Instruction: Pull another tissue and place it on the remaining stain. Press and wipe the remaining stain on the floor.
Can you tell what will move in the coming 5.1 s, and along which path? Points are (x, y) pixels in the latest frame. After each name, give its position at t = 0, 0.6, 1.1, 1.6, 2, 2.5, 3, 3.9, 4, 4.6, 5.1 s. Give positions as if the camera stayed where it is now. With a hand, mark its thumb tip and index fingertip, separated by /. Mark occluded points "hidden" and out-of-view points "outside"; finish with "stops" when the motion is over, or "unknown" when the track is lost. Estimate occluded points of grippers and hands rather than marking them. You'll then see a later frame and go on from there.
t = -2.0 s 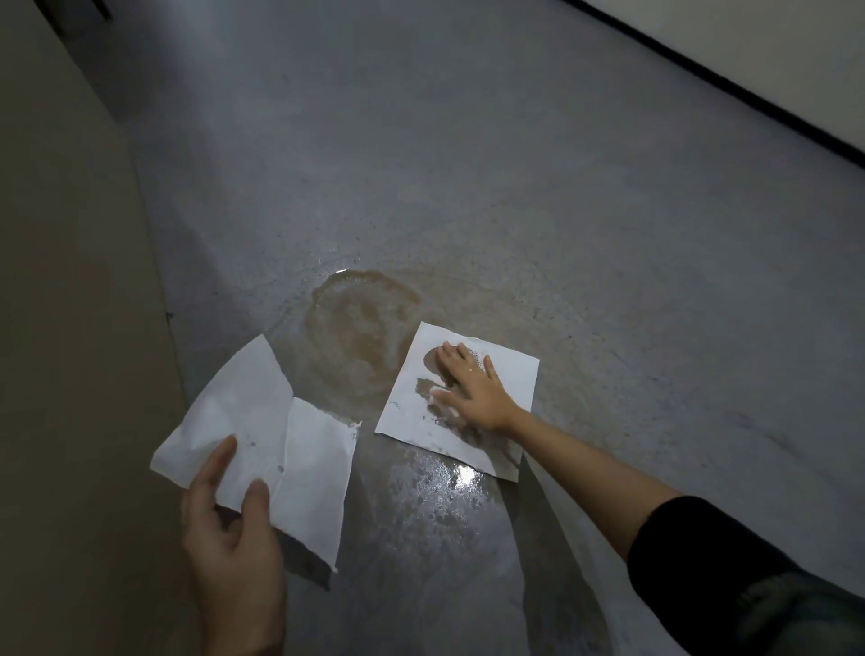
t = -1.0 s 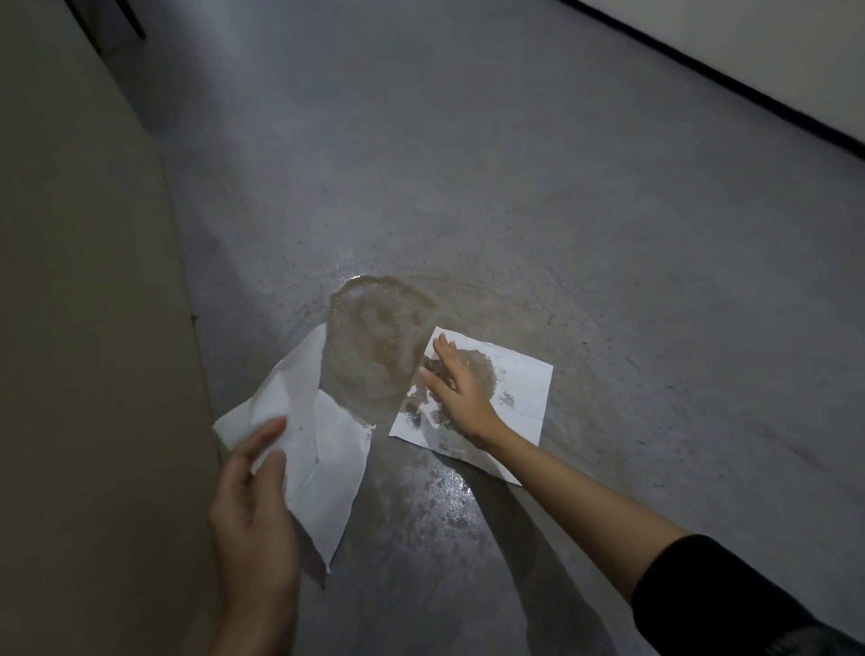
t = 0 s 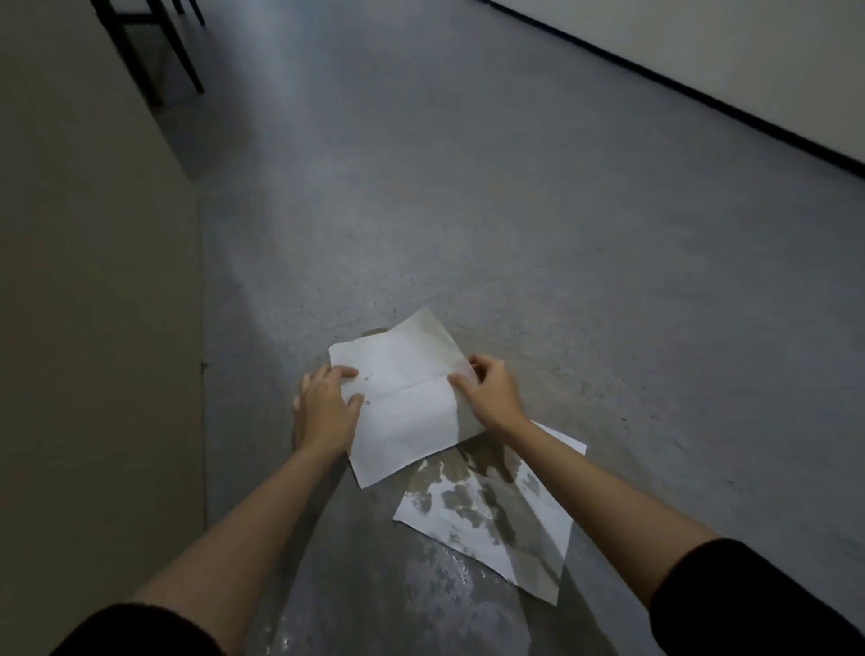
white paper tissue: (404, 392) (386, 375) (385, 377) (388, 375) (384, 376) (386, 373) (385, 374) (387, 373) (388, 370) (388, 376) (382, 379)
left hand: (357, 390)/(353, 373) (385, 372)/(362, 336) (384, 371)/(370, 342) (385, 365)/(368, 333) (384, 361)/(367, 332) (396, 383)/(378, 345) (398, 396)/(379, 354) (403, 403)/(376, 359) (402, 403)/(377, 360) (379, 383)/(345, 341) (379, 388)/(351, 349)
right hand: (450, 372)/(456, 370) (411, 357)/(410, 324) (404, 364)/(407, 335) (400, 349)/(382, 327) (394, 352)/(390, 321) (405, 367)/(403, 336) (396, 381)/(387, 351) (414, 397)/(415, 357) (416, 399)/(411, 362) (413, 348)/(421, 313) (399, 363)/(405, 327)

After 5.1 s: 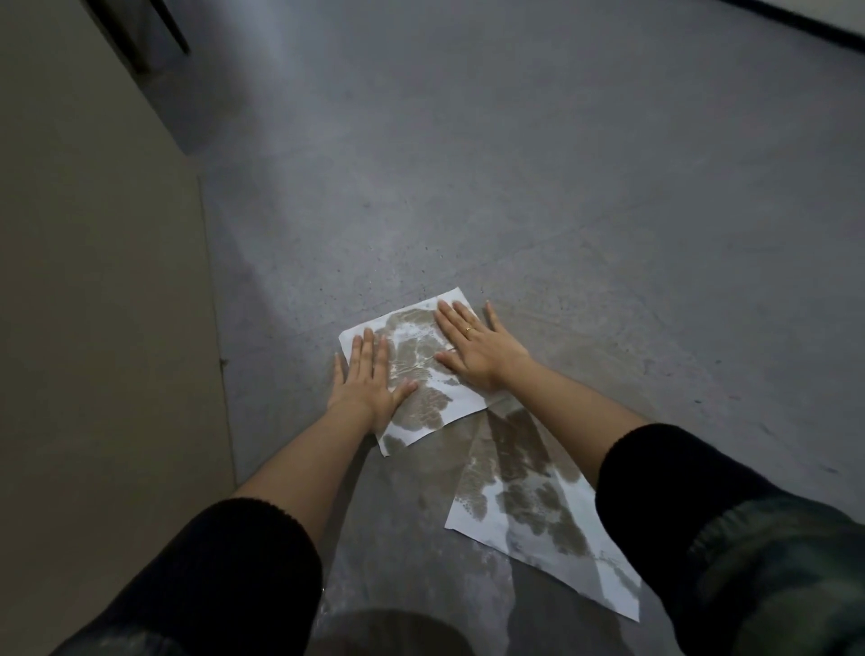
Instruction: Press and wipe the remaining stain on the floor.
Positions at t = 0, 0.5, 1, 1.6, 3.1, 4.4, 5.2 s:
white paper tissue: (418, 368) (418, 366) (418, 367) (426, 377) (464, 435) (518, 520) (564, 579)
white paper tissue: (541, 496) (541, 496) (541, 496) (541, 496) (541, 496) (606, 540) (627, 604)
left hand: (416, 379)/(381, 336) (417, 378)/(382, 336) (416, 379)/(383, 339) (415, 397)/(390, 356) (466, 494)/(435, 440) (528, 640)/(489, 523) (542, 648)/(494, 553)
right hand: (436, 350)/(439, 308) (438, 348)/(441, 307) (440, 350)/(442, 310) (453, 365)/(449, 327) (512, 452)/(496, 395) (578, 542)/(560, 476) (647, 605)/(672, 523)

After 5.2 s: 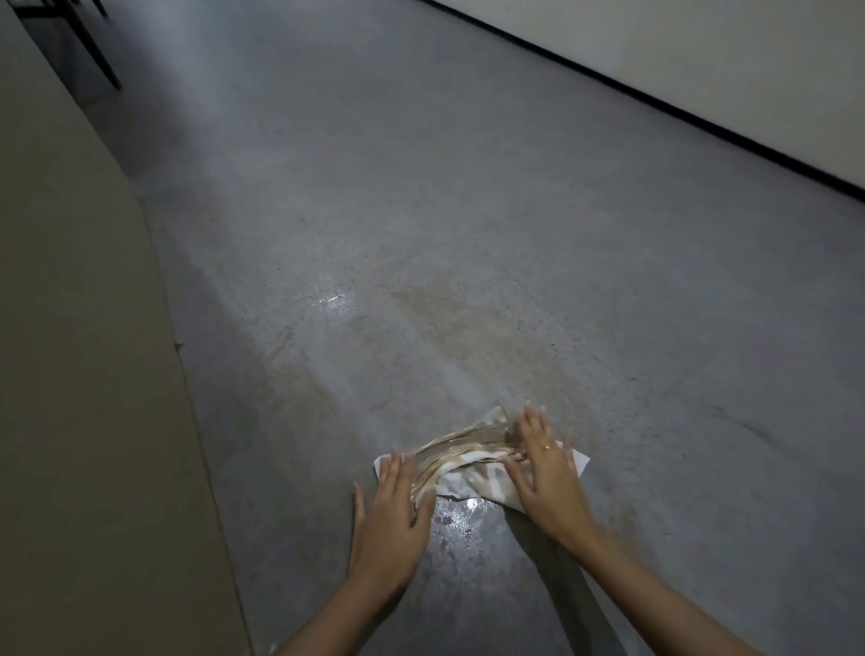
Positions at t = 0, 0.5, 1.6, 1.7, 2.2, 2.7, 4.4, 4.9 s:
white paper tissue: (453, 450) (442, 451) (442, 482) (471, 454) (364, 501) (557, 427) (361, 359) hidden
white paper tissue: (501, 473) (480, 455) (460, 479) (488, 450) (381, 495) (571, 424) (377, 356) hidden
left hand: (435, 486)/(407, 446) (389, 477)/(379, 459) (281, 490)/(297, 467) (271, 496)/(289, 470) (281, 488)/(292, 463) (274, 500)/(292, 473) (240, 535)/(257, 497) unknown
right hand: (505, 456)/(522, 408) (439, 460)/(475, 416) (444, 513)/(424, 468) (467, 478)/(456, 433) (352, 541)/(344, 488) (540, 440)/(541, 402) (342, 388)/(344, 353) unknown

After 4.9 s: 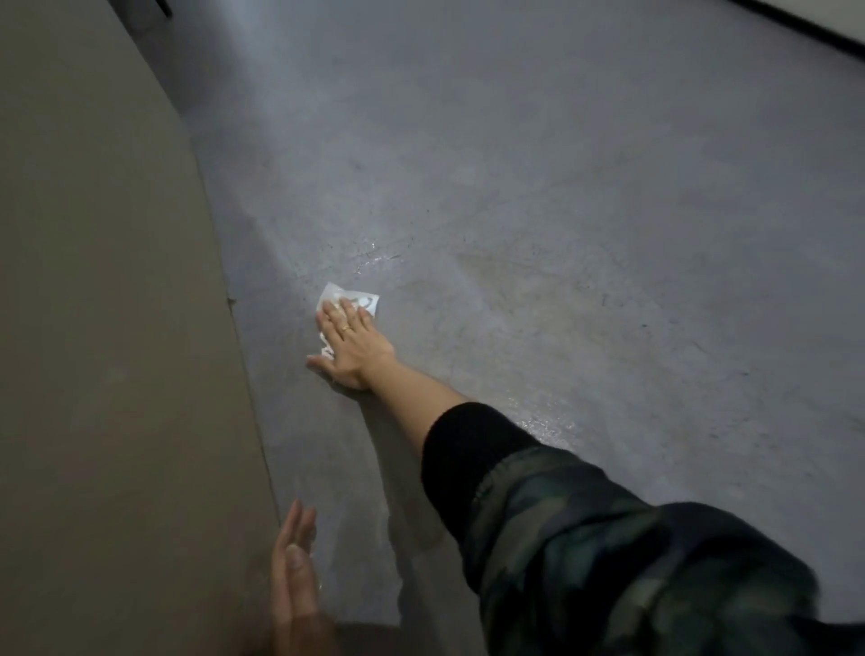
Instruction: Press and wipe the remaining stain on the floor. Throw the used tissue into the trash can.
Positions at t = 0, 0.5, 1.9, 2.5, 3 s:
white paper tissue: hidden hidden (545, 512) (715, 498) outside
white paper tissue: hidden hidden (564, 510) (720, 516) outside

